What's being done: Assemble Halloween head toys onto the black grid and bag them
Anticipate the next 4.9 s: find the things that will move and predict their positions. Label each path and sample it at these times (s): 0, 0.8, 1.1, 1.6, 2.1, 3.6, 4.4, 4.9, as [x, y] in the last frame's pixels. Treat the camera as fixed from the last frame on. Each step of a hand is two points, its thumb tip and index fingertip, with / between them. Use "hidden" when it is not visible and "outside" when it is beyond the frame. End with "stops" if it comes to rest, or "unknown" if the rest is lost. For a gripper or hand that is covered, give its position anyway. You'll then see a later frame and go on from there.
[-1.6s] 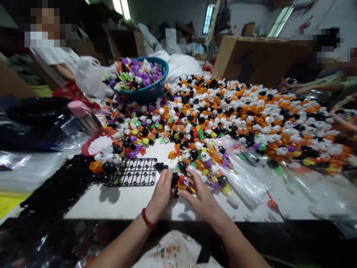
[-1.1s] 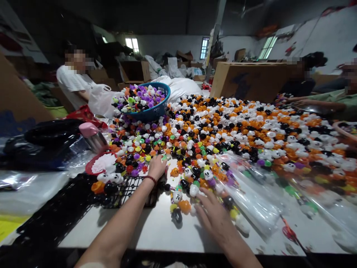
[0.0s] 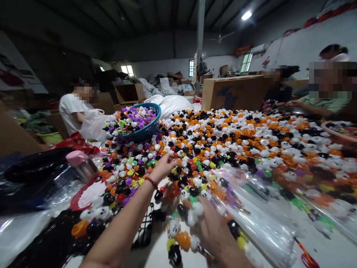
white ghost toy with green collar: [197, 208] [206, 226] [208, 225] [205, 233] [201, 235] [192, 219] [199, 218] [199, 218]
small white toy piece: hidden [169, 156] [173, 186] [185, 216] hidden hidden hidden hidden
left hand: [176, 165]/[175, 159] [173, 157]/[171, 155] [174, 176]/[176, 184] [183, 205]/[184, 213] [188, 212]/[191, 223] [186, 211]/[188, 219] [170, 178]/[169, 173] [164, 186]/[165, 183]
right hand: [204, 216]/[194, 198] [203, 229]/[202, 236] [201, 224]/[202, 232] [198, 235]/[197, 239] [200, 236]/[197, 243] [198, 225]/[193, 224] [209, 213]/[205, 203] [195, 216]/[188, 208]

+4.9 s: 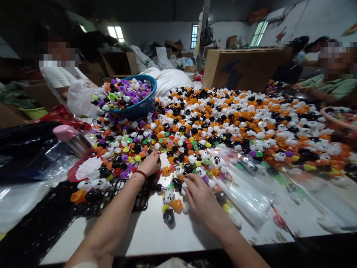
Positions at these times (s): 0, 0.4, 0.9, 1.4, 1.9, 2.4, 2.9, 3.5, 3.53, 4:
black head toy with orange collar: [158, 162] [148, 178] [136, 189] [145, 187] [152, 192] [155, 192] [161, 197] hidden hidden hidden
left hand: [159, 162]/[159, 160] [148, 171]/[150, 174] [131, 176]/[140, 186] unknown
right hand: [187, 187]/[181, 181] [175, 152]/[170, 151] [162, 151]/[160, 150] [157, 192]/[157, 193] [161, 196]/[164, 200] [163, 198]/[167, 204] [163, 204]/[166, 212] [168, 164]/[165, 161] [165, 164]/[163, 163] [162, 158]/[157, 153]

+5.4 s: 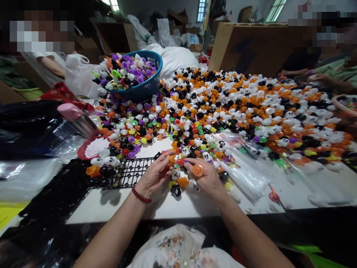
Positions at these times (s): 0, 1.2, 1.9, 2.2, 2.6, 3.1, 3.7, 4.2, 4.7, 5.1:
orange pumpkin head toy: [197, 170] [195, 180] [192, 178] [205, 155] [203, 155] [183, 160] [197, 168] [193, 166] [192, 173] [198, 171]
white toy piece with yellow stem: hidden hidden hidden hidden hidden hidden [164, 129] [169, 162] [172, 169] [175, 172]
left hand: [171, 158]/[172, 155] [176, 162]/[177, 168] [175, 162]/[176, 168] [166, 146]/[168, 151] [149, 137]/[150, 134] [176, 143]/[180, 149] [168, 130]/[168, 128] [170, 156]/[173, 157] [172, 153]/[177, 166] [177, 154]/[175, 169]
right hand: [186, 165]/[183, 161] [188, 174]/[184, 171] [183, 174]/[183, 177] [198, 153]/[195, 148] [201, 158]/[199, 155] [190, 165]/[182, 148] [197, 169]/[189, 163] [194, 167]/[184, 159] [194, 176]/[181, 170] [191, 174]/[189, 177]

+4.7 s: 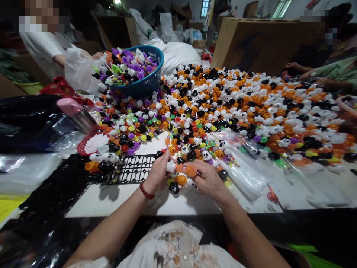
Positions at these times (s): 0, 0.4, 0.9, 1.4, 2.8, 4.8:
orange pumpkin head toy: [191, 171] [197, 170] [197, 172] [187, 177] [192, 165] [205, 171]
white toy piece with yellow stem: [171, 167] [174, 170] [176, 170] [179, 172] hidden hidden
left hand: [171, 151]/[176, 164] [176, 152]/[173, 167] [176, 154]/[175, 168] [178, 159]/[176, 174] [171, 131]/[174, 125] unknown
right hand: [193, 174]/[180, 168] [190, 172]/[187, 175] [190, 174]/[186, 174] [186, 179]/[184, 185] [195, 165]/[188, 149] [198, 172]/[193, 172]

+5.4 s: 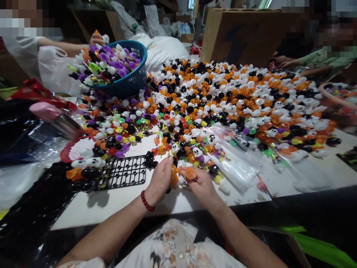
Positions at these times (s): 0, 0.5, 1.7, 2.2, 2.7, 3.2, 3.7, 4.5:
black plastic grid: [119, 173] [119, 173] [119, 173] [119, 173] [119, 173] [119, 173] [119, 173] [123, 186]
white head toy with orange collar: hidden hidden hidden hidden [154, 147] [147, 197] [141, 226] [145, 171]
left hand: [173, 157]/[172, 168] [175, 152]/[169, 165] [168, 124]/[166, 121] [162, 130]/[160, 127] [155, 150]/[153, 146] [148, 197]/[151, 188] [145, 215]/[150, 218] [135, 208]/[134, 193]
right hand: [182, 172]/[182, 180] [181, 173]/[183, 174] [196, 171]/[190, 175] [186, 168]/[181, 161] [183, 165]/[178, 160] [166, 196]/[160, 189] [154, 219]/[150, 218] [150, 183]/[150, 185]

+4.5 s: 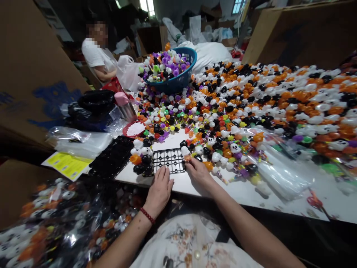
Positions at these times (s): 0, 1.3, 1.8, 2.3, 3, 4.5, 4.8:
white head toy with orange collar: [185, 152] [168, 164] [164, 163] stops
orange pumpkin head toy: [208, 166] [208, 166] [208, 166] [208, 166] [171, 159] hidden hidden
black head toy with yellow collar: [199, 159] [199, 159] [199, 159] [199, 159] hidden [190, 159] [182, 156]
left hand: [173, 180]/[172, 169] [155, 173]/[157, 156] [162, 172]/[165, 156] [164, 170]/[167, 154] [164, 166]/[169, 156] [162, 164]/[166, 157] [161, 163]/[165, 156]
right hand: [188, 164]/[187, 166] [167, 170]/[166, 171] [167, 171]/[164, 170] [217, 171]/[218, 171] [176, 152]/[176, 150] [195, 156]/[187, 154] [191, 152]/[188, 152]

